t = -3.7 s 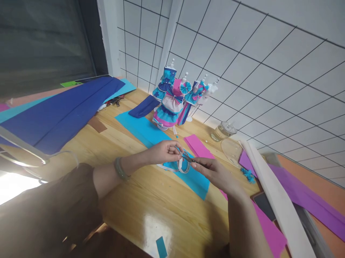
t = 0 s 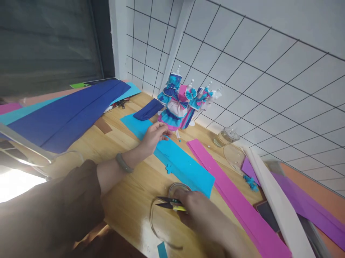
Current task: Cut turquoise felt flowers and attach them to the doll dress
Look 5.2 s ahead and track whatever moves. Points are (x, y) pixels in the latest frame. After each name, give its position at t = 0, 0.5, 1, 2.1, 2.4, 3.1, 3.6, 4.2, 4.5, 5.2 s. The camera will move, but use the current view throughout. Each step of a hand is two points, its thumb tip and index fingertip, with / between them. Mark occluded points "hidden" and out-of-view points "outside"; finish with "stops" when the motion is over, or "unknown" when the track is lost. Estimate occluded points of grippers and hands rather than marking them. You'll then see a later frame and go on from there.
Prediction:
yellow-handled thread snips: (171, 204) (166, 197) (191, 180) (187, 177) stops
left hand: (169, 127)/(168, 129) (172, 131)/(173, 133) (169, 130)/(172, 134) (177, 138)/(177, 140) (177, 139)/(177, 140) (177, 137)/(176, 139) (177, 141)/(178, 141) stops
right hand: (190, 212)/(176, 207) (169, 202)/(171, 199) (190, 166)/(193, 173) (179, 138)/(175, 140) (179, 139)/(177, 143) (182, 138)/(179, 141) (180, 141)/(177, 146) stops

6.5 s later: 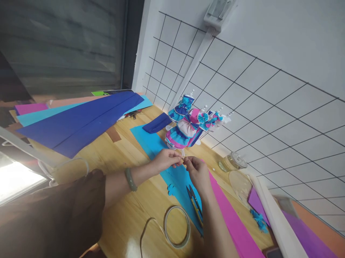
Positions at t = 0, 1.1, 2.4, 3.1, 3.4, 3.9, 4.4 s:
left hand: (182, 159)/(183, 160) (178, 151)/(179, 149) (179, 153)/(179, 150) (180, 151)/(179, 149) stops
right hand: (186, 158)/(183, 163) (183, 155)/(180, 154) (182, 149)/(179, 153) (183, 149)/(180, 153) (183, 149)/(180, 152) (182, 148)/(179, 152) (184, 149)/(181, 155)

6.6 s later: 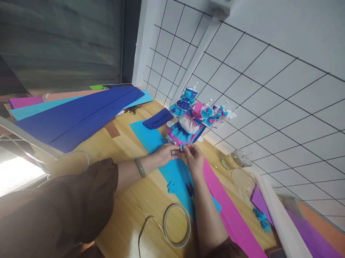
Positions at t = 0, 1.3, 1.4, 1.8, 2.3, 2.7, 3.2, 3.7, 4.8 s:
white tape roll: (177, 225) (177, 225) (177, 225) (177, 225) (177, 225) (177, 225) (177, 225) (177, 225) (204, 194)
small turquoise felt flower: (182, 147) (218, 122) hidden hidden hidden hidden hidden hidden hidden
left hand: (180, 148)/(178, 148) (183, 147)/(184, 147) (184, 148)/(184, 147) (184, 151)/(183, 147) (183, 150)/(183, 147) (178, 145)/(180, 144) (177, 145)/(180, 144) (177, 150)/(181, 148) (197, 173)/(191, 188)
right hand: (185, 146)/(185, 148) (221, 123)/(218, 124) (225, 109)/(223, 109) (206, 101)/(206, 98) (208, 102)/(209, 100) (209, 101)/(208, 101) (231, 123)/(225, 117) (196, 187)/(195, 185) (218, 189)/(215, 186)

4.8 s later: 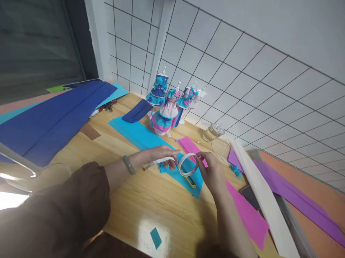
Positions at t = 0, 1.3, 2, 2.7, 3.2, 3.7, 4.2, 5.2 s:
white tape roll: (188, 165) (177, 195) (176, 187) (175, 187) (175, 186) (176, 187) (175, 185) (176, 183)
yellow-handled thread snips: (189, 180) (190, 180) (199, 167) (192, 162) (196, 161) (195, 161) (193, 161) (192, 160)
left hand: (179, 150)/(177, 164) (185, 179)/(185, 182) (184, 168)/(183, 169) (184, 170)/(184, 169) (185, 165)/(181, 165) (184, 164)/(182, 159) (185, 166)/(181, 160) (186, 166)/(183, 160)
right hand: (197, 158)/(195, 156) (190, 175)/(188, 176) (197, 161)/(198, 169) (186, 163)/(187, 169) (186, 161)/(187, 166) (185, 161)/(185, 166) stops

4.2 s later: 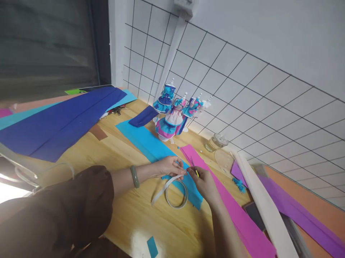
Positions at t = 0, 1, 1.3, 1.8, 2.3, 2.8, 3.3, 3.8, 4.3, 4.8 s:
left hand: (187, 173)/(183, 167) (188, 173)/(185, 168) (186, 174)/(186, 170) (184, 172)/(185, 168) (186, 176)/(187, 169) (186, 175)/(187, 167) (187, 178)/(188, 165) (186, 176)/(188, 161) (188, 176)/(189, 159) (187, 176)/(189, 158)
right hand: (189, 168)/(187, 173) (188, 168)/(186, 172) (188, 168)/(187, 168) (196, 174)/(197, 183) (189, 171)/(188, 175) (188, 171)/(188, 177) (188, 171)/(188, 177) (189, 170)/(188, 177) (191, 168)/(190, 173) (191, 167)/(188, 170)

